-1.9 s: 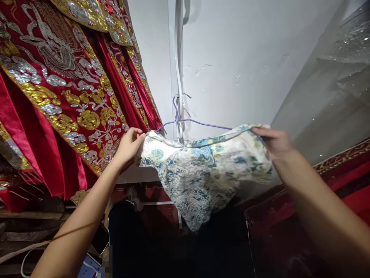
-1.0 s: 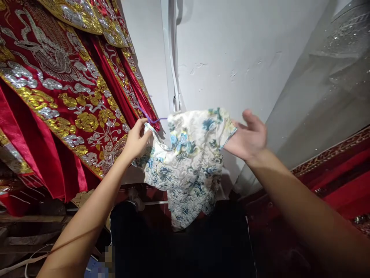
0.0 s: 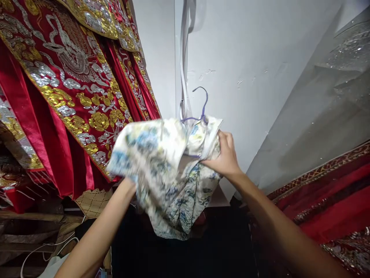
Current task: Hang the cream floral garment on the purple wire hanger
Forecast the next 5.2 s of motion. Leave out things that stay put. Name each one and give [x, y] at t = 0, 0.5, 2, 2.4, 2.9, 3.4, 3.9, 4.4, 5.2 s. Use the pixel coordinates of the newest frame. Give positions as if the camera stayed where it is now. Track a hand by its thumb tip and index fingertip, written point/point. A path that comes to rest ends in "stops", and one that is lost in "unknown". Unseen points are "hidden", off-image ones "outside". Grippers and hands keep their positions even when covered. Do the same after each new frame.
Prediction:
cream floral garment: [168, 171] [174, 171] [180, 170] [186, 168] [182, 172] [181, 172] [187, 178] [180, 168] [198, 211]
purple wire hanger: [198, 120] [185, 128] [189, 128] stops
left hand: [149, 148]/[161, 149] [176, 195]/[171, 184] [175, 204]/[158, 193] [188, 210]/[190, 213] [190, 211]/[189, 219] [191, 210]/[190, 213] [189, 143]/[189, 147] [119, 160]/[125, 160] [193, 186]/[197, 193]
right hand: [200, 159]/[212, 131] [188, 173]/[183, 161] [193, 199]/[194, 209] [190, 204]/[186, 214] [193, 145]/[187, 147] [197, 138]/[194, 147] [191, 149]/[189, 157] [191, 183]/[191, 193] [204, 188]/[192, 197]

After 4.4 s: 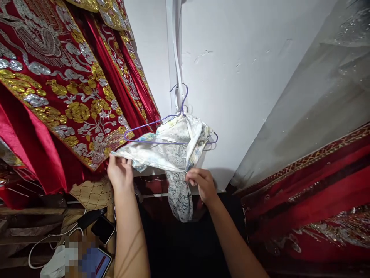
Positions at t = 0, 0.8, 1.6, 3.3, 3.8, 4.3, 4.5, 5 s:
cream floral garment: [176, 158] [195, 199] [178, 183] [200, 166] [193, 163] [187, 216] [181, 217] [159, 169]
purple wire hanger: [176, 124] [176, 124] [176, 124] [181, 116] [192, 106] [166, 151] [165, 155] [165, 117]
left hand: [114, 153]/[120, 153] [189, 176]/[194, 183] [154, 182]/[156, 185] [155, 122]/[150, 135] [154, 119]/[155, 120] [180, 142]/[179, 153] [186, 148]/[184, 155] unknown
right hand: [188, 173]/[188, 183] [201, 177]/[189, 186] [194, 141]/[189, 140] unknown

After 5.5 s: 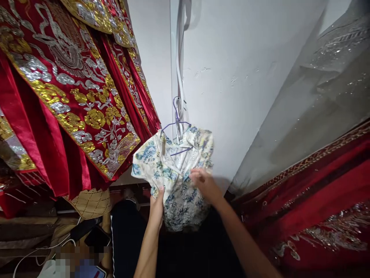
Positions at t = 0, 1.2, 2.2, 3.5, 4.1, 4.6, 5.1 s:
cream floral garment: [176, 176] [177, 170] [173, 166] [189, 213] [188, 213] [191, 209] [175, 177]
right hand: [190, 175]/[189, 171] [182, 134]/[182, 142] [185, 183]/[187, 195] [193, 205]/[194, 204] [192, 203]/[193, 204] [199, 191]/[203, 192] [196, 150]/[196, 153]

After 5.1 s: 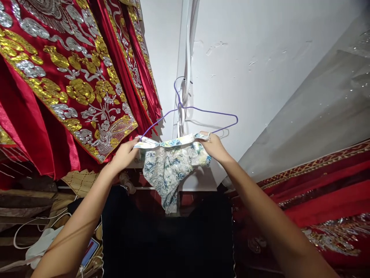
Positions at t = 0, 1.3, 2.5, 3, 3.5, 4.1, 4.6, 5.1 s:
cream floral garment: [172, 166] [182, 160] [138, 193] [167, 160] [176, 162] [173, 161] [182, 156] [188, 162]
purple wire hanger: [184, 120] [176, 108] [163, 155] [182, 119] [186, 121] stops
left hand: [140, 147]/[144, 147] [143, 118]/[139, 117] [186, 145]/[186, 137] [159, 177]/[154, 167] [165, 185]/[161, 177] [159, 187]/[151, 181] [178, 195]/[179, 195] [180, 156]/[179, 142]

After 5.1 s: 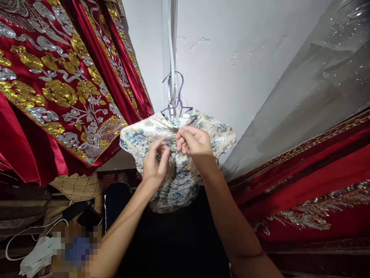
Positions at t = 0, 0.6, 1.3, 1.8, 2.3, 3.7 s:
cream floral garment: [176, 158] [166, 150] [178, 186] [186, 183] [172, 169] [179, 167]
left hand: [169, 153]/[167, 139] [107, 131]/[118, 136] [165, 169]/[169, 174] [172, 184]/[167, 183] [139, 171]/[138, 177] [157, 133]/[157, 127]
right hand: [179, 127]/[176, 138] [176, 167]/[176, 177] [184, 177]/[171, 179] [189, 161]/[184, 161] [192, 145]/[188, 143] unknown

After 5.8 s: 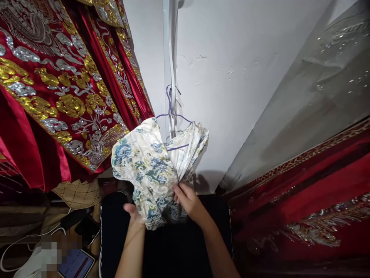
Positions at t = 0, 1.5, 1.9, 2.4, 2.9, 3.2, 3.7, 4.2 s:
cream floral garment: [157, 170] [159, 162] [164, 166] [169, 163] [184, 179] [168, 198] [171, 179] [166, 175]
left hand: [165, 196]/[167, 187] [168, 194]/[166, 198] [165, 132]/[167, 127] [120, 158]/[123, 165] [182, 181]/[185, 183] [170, 171]/[174, 161] [139, 171]/[136, 176] [131, 160]/[129, 165]
right hand: [175, 187]/[176, 195] [177, 118]/[174, 125] [169, 128]/[167, 137] [174, 174]/[173, 183] [192, 168]/[176, 177] [174, 174]/[167, 180] [185, 146]/[179, 143] [189, 149]/[183, 147]

